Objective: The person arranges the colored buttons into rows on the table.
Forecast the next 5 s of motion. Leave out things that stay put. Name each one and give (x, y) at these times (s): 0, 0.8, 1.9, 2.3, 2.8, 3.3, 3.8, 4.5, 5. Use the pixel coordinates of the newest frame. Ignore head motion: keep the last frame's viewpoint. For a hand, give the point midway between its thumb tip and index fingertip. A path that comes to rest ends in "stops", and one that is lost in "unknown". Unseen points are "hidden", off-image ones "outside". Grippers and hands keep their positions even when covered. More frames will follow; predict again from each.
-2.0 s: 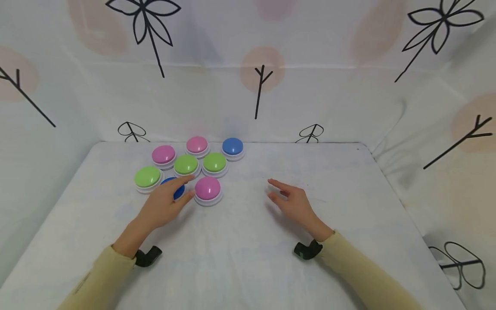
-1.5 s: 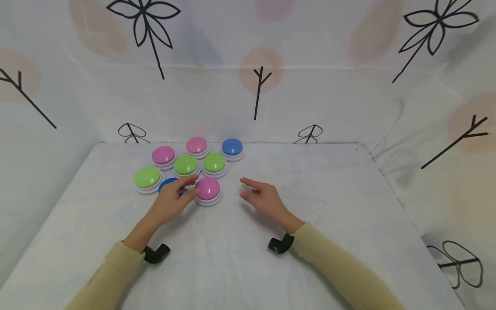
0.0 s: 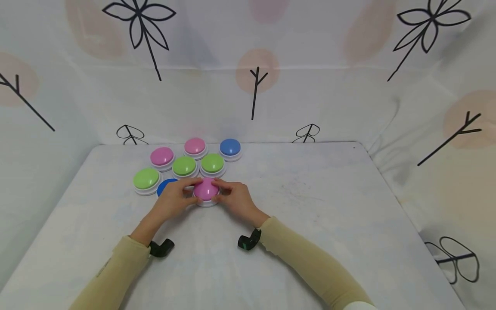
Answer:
pink button: (206, 191) (214, 195) (229, 200) (233, 202) stops
left hand: (209, 191) (217, 195) (232, 201) (236, 202) (236, 203) (235, 202) (222, 184) (216, 164) (217, 163)
right hand: (218, 191) (227, 194) (241, 200) (245, 203) (247, 204) (249, 200) (243, 180) (229, 165) (225, 166)

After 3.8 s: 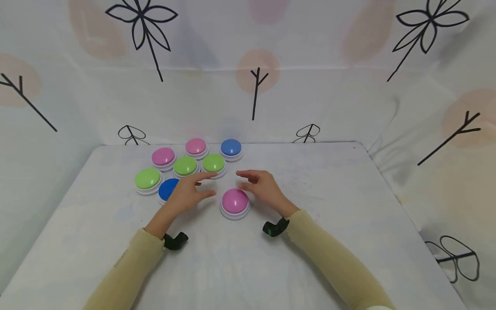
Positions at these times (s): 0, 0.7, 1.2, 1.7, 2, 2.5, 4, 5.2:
green button: (213, 164) (213, 165) (214, 165) (213, 165) (217, 166) (224, 169) (253, 181) (266, 196)
left hand: (223, 184) (217, 164) (218, 163) (217, 164) (220, 166) (228, 167) (257, 180) (271, 196)
right hand: (244, 180) (230, 165) (226, 166) (226, 165) (229, 165) (236, 167) (266, 180) (280, 197)

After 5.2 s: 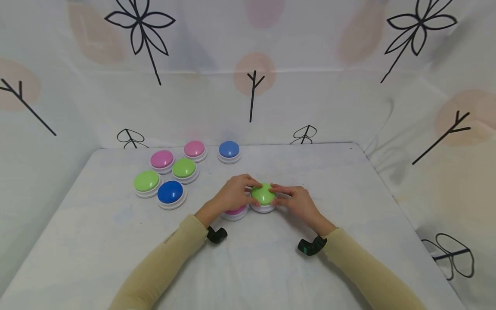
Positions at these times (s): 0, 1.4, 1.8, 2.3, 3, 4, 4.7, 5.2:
left hand: (269, 196) (265, 196) (254, 184) (237, 168) (228, 151) stops
right hand: (277, 197) (279, 199) (276, 189) (265, 169) (242, 150) stops

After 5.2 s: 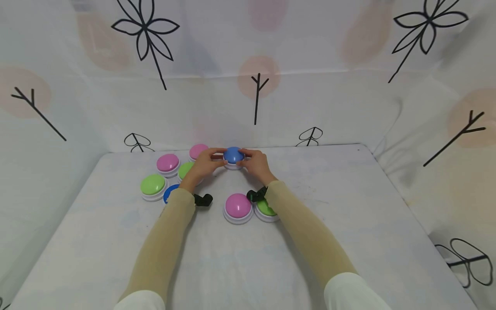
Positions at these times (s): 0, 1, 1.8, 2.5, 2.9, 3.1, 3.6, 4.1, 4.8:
light blue button: (234, 157) (232, 159) (235, 158) (242, 159) (247, 161) (251, 163) (261, 168) (269, 174) (279, 180)
left hand: (234, 156) (233, 158) (237, 156) (243, 157) (248, 160) (252, 163) (262, 167) (270, 173) (281, 178)
right hand: (245, 157) (243, 157) (247, 156) (254, 157) (259, 159) (263, 162) (273, 167) (282, 173) (294, 179)

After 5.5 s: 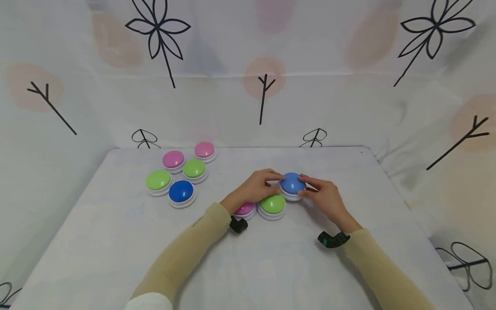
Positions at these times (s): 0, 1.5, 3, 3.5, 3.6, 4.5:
light blue button: (292, 185) (302, 202) stops
left hand: (291, 185) (294, 194) (268, 184) (232, 182) (225, 182) (185, 191)

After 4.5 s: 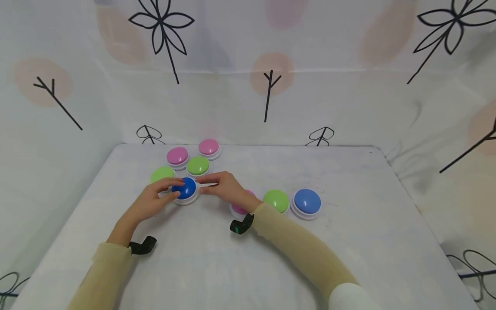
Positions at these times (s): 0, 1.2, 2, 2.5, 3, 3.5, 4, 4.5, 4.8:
dark blue button: (184, 189) (187, 191) (192, 190) (193, 190) (198, 192) (217, 201) (237, 212) (256, 217) (267, 219)
left hand: (188, 189) (188, 192) (189, 189) (192, 187) (198, 188) (214, 197) (231, 206) (249, 211) (262, 215)
right hand: (203, 187) (199, 194) (202, 190) (205, 188) (207, 187) (223, 196) (240, 207) (261, 213) (274, 217)

